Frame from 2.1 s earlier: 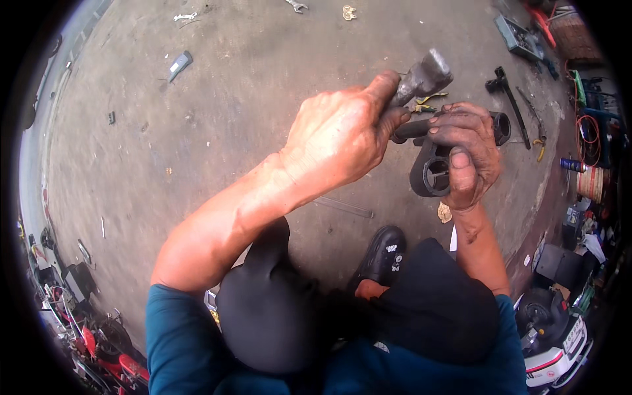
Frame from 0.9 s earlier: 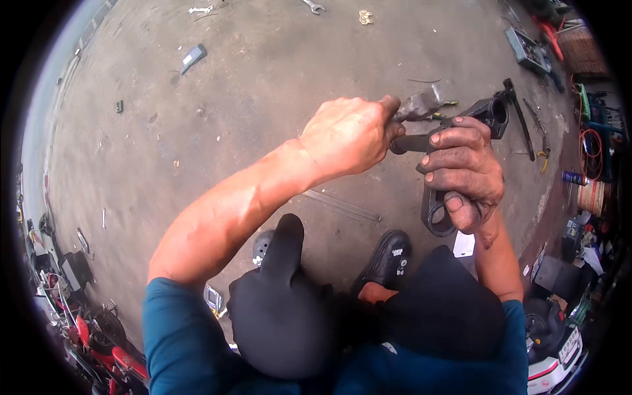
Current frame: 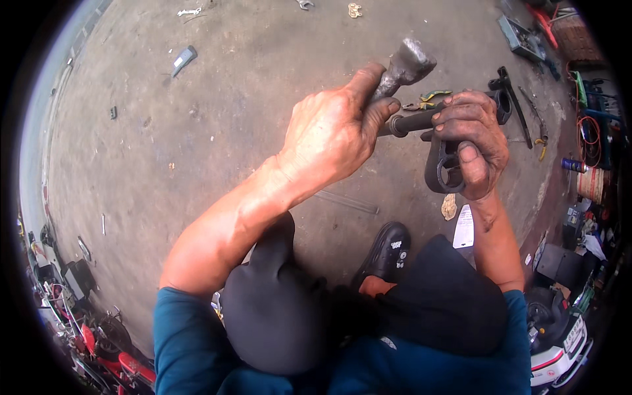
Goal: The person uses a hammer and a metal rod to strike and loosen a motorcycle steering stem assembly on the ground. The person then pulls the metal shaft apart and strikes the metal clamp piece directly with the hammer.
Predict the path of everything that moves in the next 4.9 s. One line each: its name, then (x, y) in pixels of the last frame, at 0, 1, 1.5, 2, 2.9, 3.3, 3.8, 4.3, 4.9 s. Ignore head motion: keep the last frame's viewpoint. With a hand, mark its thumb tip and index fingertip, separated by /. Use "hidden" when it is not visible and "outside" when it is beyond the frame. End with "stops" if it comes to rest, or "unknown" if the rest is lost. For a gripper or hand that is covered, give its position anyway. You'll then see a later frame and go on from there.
metal hammer: (391, 81) (332, 107) (370, 102) (352, 124) (368, 82) (385, 93) (348, 75) (336, 102) (382, 69)
black steering stem with triple clamp: (446, 123) (466, 111) (444, 114) (441, 106) (444, 99) (457, 104) (459, 105) (437, 77) (453, 93)
left hand: (389, 112)/(373, 83) (336, 122)/(324, 102) (376, 128)/(359, 95) (354, 138)/(339, 116) (377, 105)/(364, 84) (389, 112)/(374, 86) (359, 87)/(342, 72) (343, 113)/(330, 97) (391, 94)/(373, 72)
right hand: (454, 153)/(442, 134) (448, 78)/(448, 56) (426, 45)/(429, 44) (420, 61)/(430, 51) (458, 22)/(442, 44) (478, 43)/(454, 66) (481, 50)/(455, 46) (446, 21)/(442, 43) (443, 84)/(451, 56)

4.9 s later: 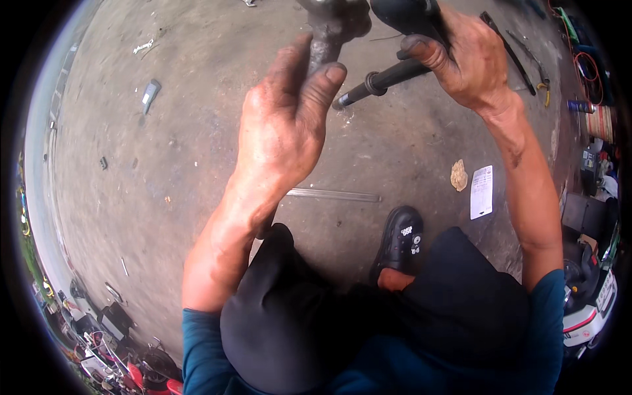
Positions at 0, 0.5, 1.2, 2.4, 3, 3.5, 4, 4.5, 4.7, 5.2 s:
metal hammer: (324, 51) (324, 94) (297, 88) (359, 110) (370, 101) (374, 107) (365, 92) (385, 65) (376, 106) (395, 69)
black steering stem with triple clamp: (420, 54) (410, 52) (408, 45) (448, 95) (445, 88) (453, 99) (475, 94) (469, 98) stops
left hand: (340, 78)/(319, 56) (331, 104)/(313, 84) (310, 104)/(284, 80) (375, 125)/(346, 108) (381, 109)/(357, 96) (383, 119)/(360, 106) (373, 107)/(347, 102) (412, 90)/(379, 81) (389, 115)/(360, 107) (419, 91)/(386, 88)
right hand: (400, 47)/(407, 9) (380, 60)/(404, 21) (378, 11)/(402, 26) (448, 38)/(429, 72) (446, 33)/(428, 67) (465, 46)/(438, 75) (475, 41)/(448, 68) (478, 46)/(453, 74) (478, 50)/(450, 76) (475, 52)/(445, 75)

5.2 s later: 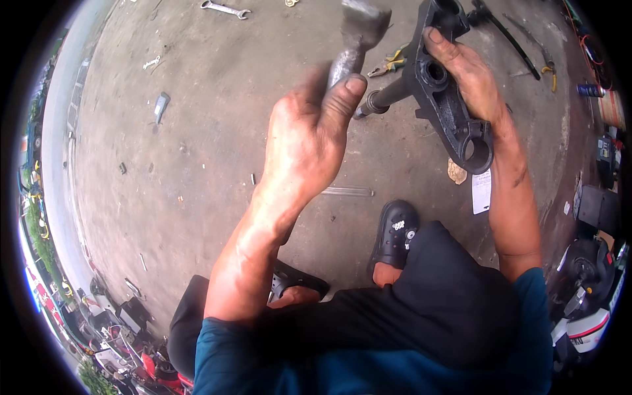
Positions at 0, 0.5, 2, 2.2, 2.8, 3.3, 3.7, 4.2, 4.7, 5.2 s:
metal hammer: (346, 65) (342, 101) (316, 59) (310, 86) (326, 70) (313, 94) (315, 77) (336, 118) (332, 113) (319, 103)
black steering stem with triple clamp: (431, 81) (425, 83) (424, 82) (409, 73) (421, 74) (424, 75) (413, 81) (405, 74) (410, 83) (418, 85)
left hand: (364, 82)/(347, 84) (357, 104)/(341, 110) (332, 72)/(323, 82) (326, 90)/(314, 94) (341, 83)/(329, 83) (324, 102)/(321, 109) (332, 97)/(323, 104) (342, 116)/(328, 120) (346, 119)/(331, 127) (331, 109)/(318, 117)
right hand: (427, 31)/(409, 62) (428, 26)/(408, 60) (426, 27)/(409, 60) (415, 21)/(397, 56) (421, 23)/(405, 54) (436, 36)/(417, 24) (429, 24)/(403, 30) (422, 27)/(401, 17) (429, 37)/(402, 24) (437, 40)/(411, 26)

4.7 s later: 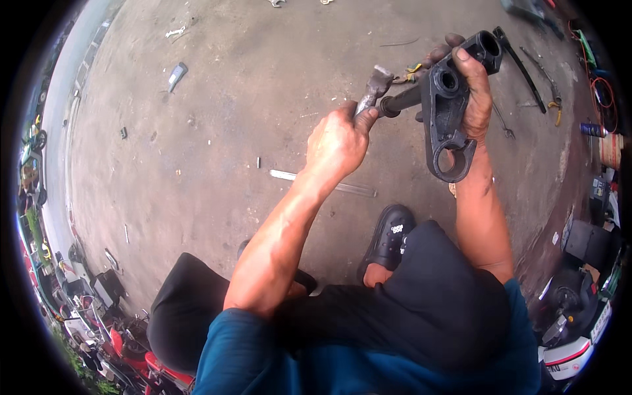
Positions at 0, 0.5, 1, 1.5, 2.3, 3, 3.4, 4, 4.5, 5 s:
metal hammer: (365, 104) (353, 92) (353, 109) (366, 114) (402, 77) (372, 118) (353, 108) (362, 104) (343, 103) (351, 102)
black steering stem with triple clamp: (444, 89) (450, 92) (465, 117) (468, 122) (466, 119) (435, 114) (476, 106) (462, 104) (444, 105) (440, 97)
left hand: (379, 111)/(360, 117) (365, 100)/(348, 106) (362, 115)/(350, 121) (375, 118)/(362, 128) (410, 92)/(384, 102) (379, 127)/(360, 133) (360, 113)/(349, 128) (368, 118)/(353, 128) (355, 107)/(344, 122) (362, 115)/(350, 127)
right hand: (469, 52)/(446, 38) (474, 56)/(453, 41) (469, 86)/(468, 68) (457, 137)/(473, 81) (491, 115)/(478, 97) (449, 143)/(444, 118) (483, 138)/(497, 61) (481, 146)/(481, 93) (465, 139)/(470, 94) (462, 131)/(467, 84)

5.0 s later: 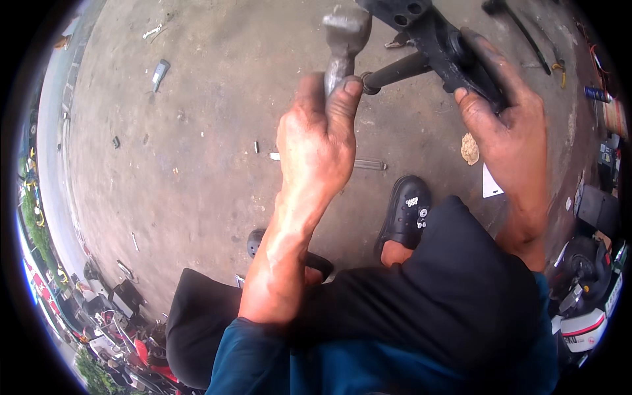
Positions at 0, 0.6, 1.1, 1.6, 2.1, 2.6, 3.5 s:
metal hammer: (339, 70) (343, 86) (318, 83) (328, 95) (320, 89) (318, 84) (315, 114)
black steering stem with triple clamp: (442, 53) (440, 46) (422, 38) (410, 40) (400, 45) (403, 56) (425, 138)
left hand: (354, 82)/(342, 99) (351, 91)/(332, 109) (338, 92)/(324, 109) (341, 100)/(327, 122) (335, 96)/(324, 114) (323, 89)/(313, 108) (304, 141)/(293, 132)
right hand: (472, 90)/(471, 38) (459, 78)/(464, 35) (444, 72)/(446, 20) (435, 81)/(443, 28) (429, 81)/(432, 25) (431, 92)/(431, 29) (454, 110)/(444, 98)

